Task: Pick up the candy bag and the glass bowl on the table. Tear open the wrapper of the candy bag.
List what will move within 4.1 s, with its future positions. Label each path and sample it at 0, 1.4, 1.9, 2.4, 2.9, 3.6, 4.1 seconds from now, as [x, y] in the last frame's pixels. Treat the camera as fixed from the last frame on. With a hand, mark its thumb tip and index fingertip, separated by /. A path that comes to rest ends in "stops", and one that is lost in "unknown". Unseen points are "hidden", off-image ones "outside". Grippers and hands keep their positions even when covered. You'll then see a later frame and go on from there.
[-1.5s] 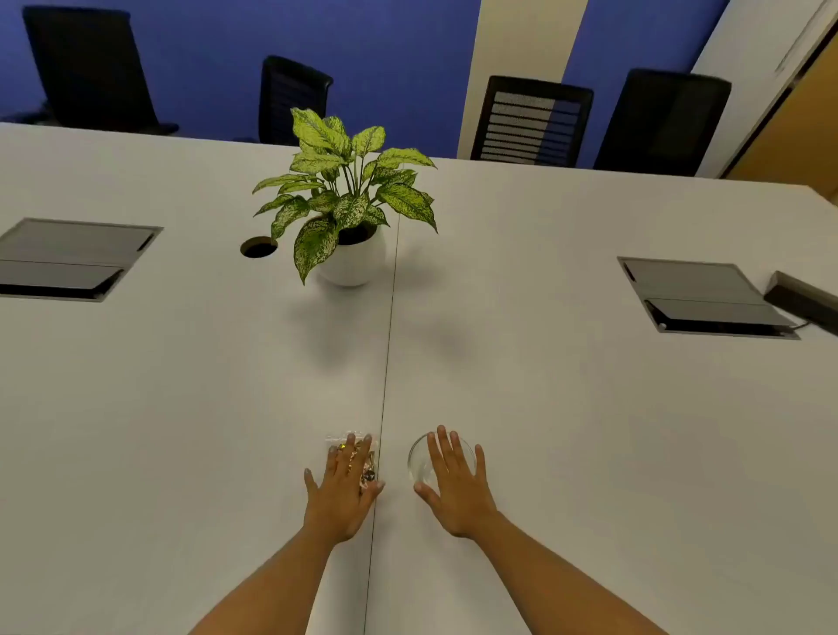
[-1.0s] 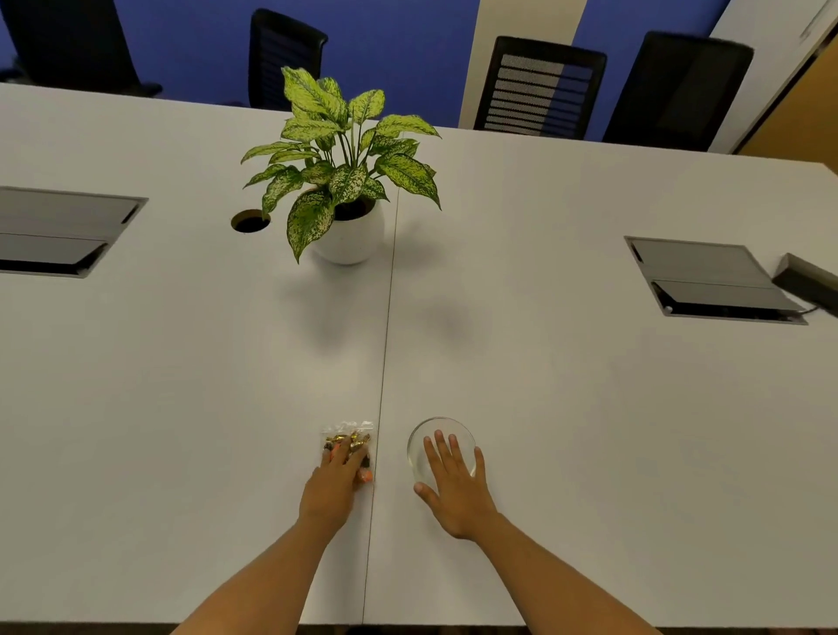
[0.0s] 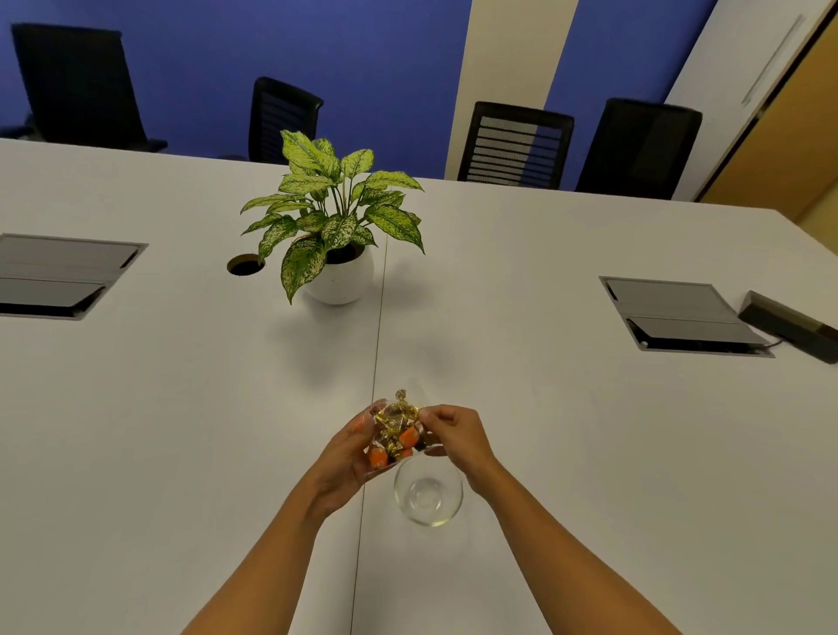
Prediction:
clear plastic candy bag: [395, 431] [425, 403] [422, 415] [421, 429] [421, 435] [431, 423] [434, 418]
gold and orange wrapped candies: [395, 435] hidden hidden hidden hidden hidden [433, 415]
left hand: [375, 415]/[389, 406] [420, 388]/[428, 400] [427, 388]/[421, 397] [429, 405]/[425, 412] [432, 407]/[427, 413] [425, 397]/[430, 407] [413, 393]/[418, 403]
right hand: [423, 410]/[417, 414] [419, 406]/[412, 400] [436, 396]/[419, 400] [429, 403]/[422, 414] [433, 408]/[426, 414] [436, 400]/[431, 408] [454, 409]/[452, 415]

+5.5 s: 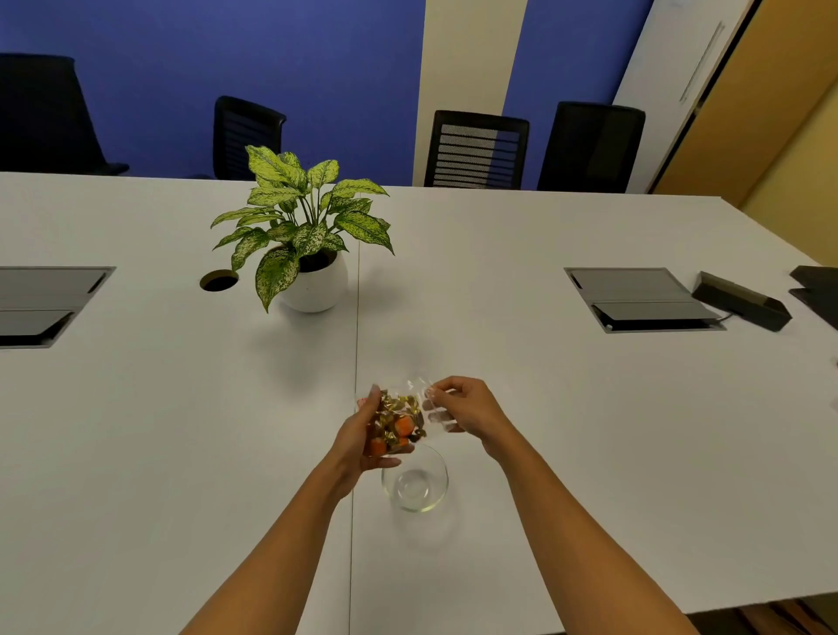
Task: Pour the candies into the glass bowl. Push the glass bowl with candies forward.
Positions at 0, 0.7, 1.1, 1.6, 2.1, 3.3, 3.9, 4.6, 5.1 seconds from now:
clear plastic candy bag: [397, 419] [390, 448] [394, 448] [396, 447] [401, 444] [403, 450] [390, 454] [334, 495] [335, 487]
gold and orange wrapped candies: [394, 426] [388, 453] [395, 459] [412, 483] stops
left hand: [375, 386]/[401, 411] [390, 434]/[386, 432] [390, 436]/[383, 435] [388, 435]/[385, 440] [390, 431]/[380, 431] [383, 429]/[378, 435] [368, 468]/[365, 473] [322, 518]/[316, 530] [367, 492]/[343, 466]
right hand: [430, 389]/[426, 393] [418, 445]/[426, 427] [419, 454]/[424, 440] [420, 458]/[425, 446] [420, 462]/[426, 447] [426, 427]/[424, 428] [417, 433]/[416, 434] [413, 507]/[438, 450] [413, 514]/[435, 452]

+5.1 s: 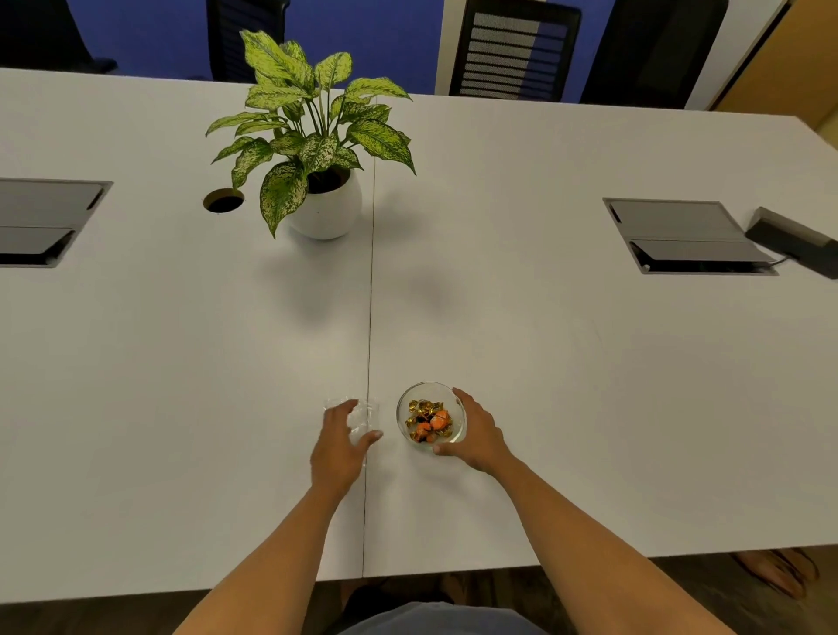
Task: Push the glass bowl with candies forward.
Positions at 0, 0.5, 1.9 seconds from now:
small glass bowl: [431, 418] [431, 416] [443, 207]
gold and orange wrapped candies: [428, 422] [429, 420] [442, 215]
left hand: [381, 429]/[357, 402] [428, 450]/[406, 385] [431, 241]/[430, 205]
right hand: [428, 452]/[452, 392] [431, 460]/[457, 394] [443, 239]/[451, 205]

